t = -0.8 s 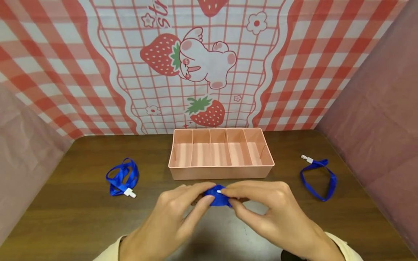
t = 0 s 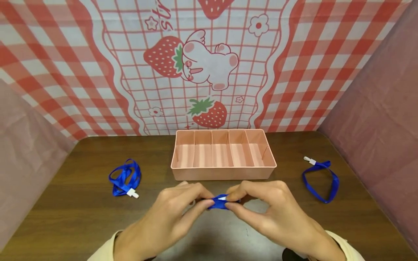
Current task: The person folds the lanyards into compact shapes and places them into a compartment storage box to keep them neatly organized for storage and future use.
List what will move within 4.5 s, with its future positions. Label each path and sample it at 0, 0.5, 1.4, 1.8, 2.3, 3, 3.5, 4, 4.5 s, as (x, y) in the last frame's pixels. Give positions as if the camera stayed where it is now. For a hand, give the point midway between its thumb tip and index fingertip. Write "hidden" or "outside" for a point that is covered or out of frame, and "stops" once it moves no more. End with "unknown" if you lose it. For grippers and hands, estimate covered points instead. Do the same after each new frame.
blue lanyard with white clip: (219, 202) (240, 172) (261, 149) (254, 150) (255, 154) (256, 160) stops
blue lanyard with white clip: (321, 180) (321, 180) (321, 180) (321, 180) (321, 180) (321, 180) (321, 180) (312, 182) hidden
left hand: (219, 202) (189, 150) (202, 158) stops
right hand: (231, 205) (253, 176) (269, 150) (261, 151) (258, 158) (298, 143) (315, 157) (305, 161) (288, 148)

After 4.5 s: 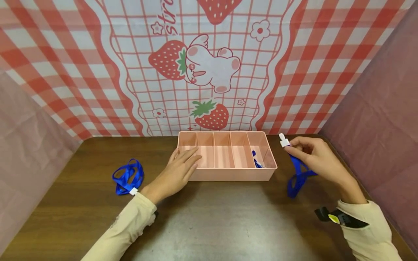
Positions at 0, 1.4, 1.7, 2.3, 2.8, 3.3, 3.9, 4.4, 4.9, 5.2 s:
blue lanyard with white clip: (298, 169) (253, 214) (251, 215) (246, 220) (236, 213) (243, 195) (259, 175) (270, 170) (278, 164) (282, 170)
left hand: (203, 160) (227, 220) (220, 217) (227, 227) (207, 214) (193, 199) (186, 192) (183, 188) (179, 180) (183, 196)
right hand: (288, 150) (237, 220) (242, 222) (234, 227) (249, 220) (270, 200) (324, 172) (340, 163) (339, 157) (332, 151)

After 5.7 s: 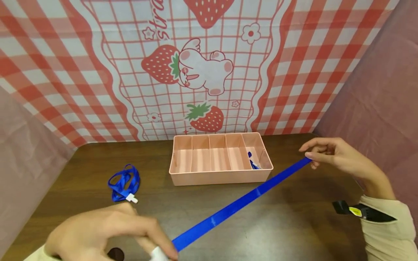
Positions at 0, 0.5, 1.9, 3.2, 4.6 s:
blue lanyard with white clip: (243, 202) (237, 201) (237, 205) (223, 219) (227, 217)
right hand: (308, 153) (299, 156) (285, 165) (236, 178) (245, 214)

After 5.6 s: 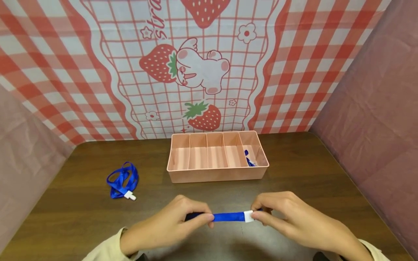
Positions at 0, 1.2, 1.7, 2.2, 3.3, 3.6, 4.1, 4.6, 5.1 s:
blue lanyard with white clip: (223, 217) (219, 220) (218, 225) (220, 252) (218, 236) (220, 232) (217, 222) (217, 213) (211, 209)
left hand: (217, 221) (185, 225) (185, 224) outside (190, 253) (202, 239) (218, 222) (219, 213) (219, 205)
right hand: (256, 218) (268, 221) (270, 226) (269, 237) (262, 225) (257, 228) (241, 225) (231, 216) (225, 213)

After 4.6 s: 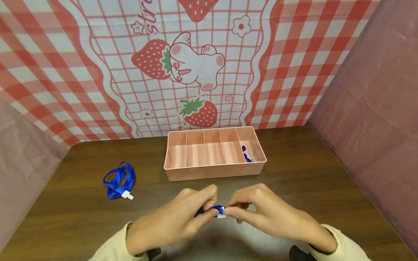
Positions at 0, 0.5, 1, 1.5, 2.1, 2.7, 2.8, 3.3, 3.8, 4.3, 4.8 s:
blue lanyard with white clip: (215, 210) (210, 207) (212, 219) (211, 209) (211, 204) (204, 202) (207, 202) (203, 208) (201, 204) (206, 202) (207, 194)
left hand: (218, 210) (217, 202) (217, 209) (212, 198) (209, 194) (212, 186) (211, 186) (208, 180) (205, 176) (205, 196) (200, 180)
right hand: (229, 213) (224, 209) (225, 213) (231, 208) (234, 195) (206, 206) (205, 205) (208, 192) (201, 205) (208, 209) (219, 205)

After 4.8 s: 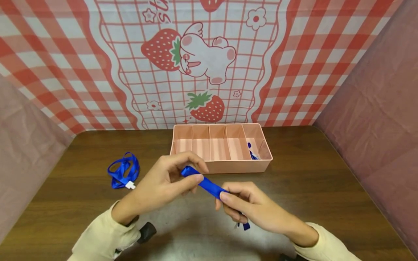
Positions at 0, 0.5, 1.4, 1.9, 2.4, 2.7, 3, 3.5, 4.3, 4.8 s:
blue lanyard with white clip: (214, 190) (214, 186) (223, 192) (225, 192) (224, 189) (222, 184) (221, 187) (225, 187) (226, 187) (221, 196)
left hand: (208, 175) (200, 173) (187, 193) (195, 203) (204, 200) (215, 190) (221, 186) (225, 183) (220, 188) (213, 202)
right hand: (225, 201) (240, 201) (267, 192) (261, 180) (248, 177) (240, 178) (232, 183) (231, 180) (244, 177) (253, 183)

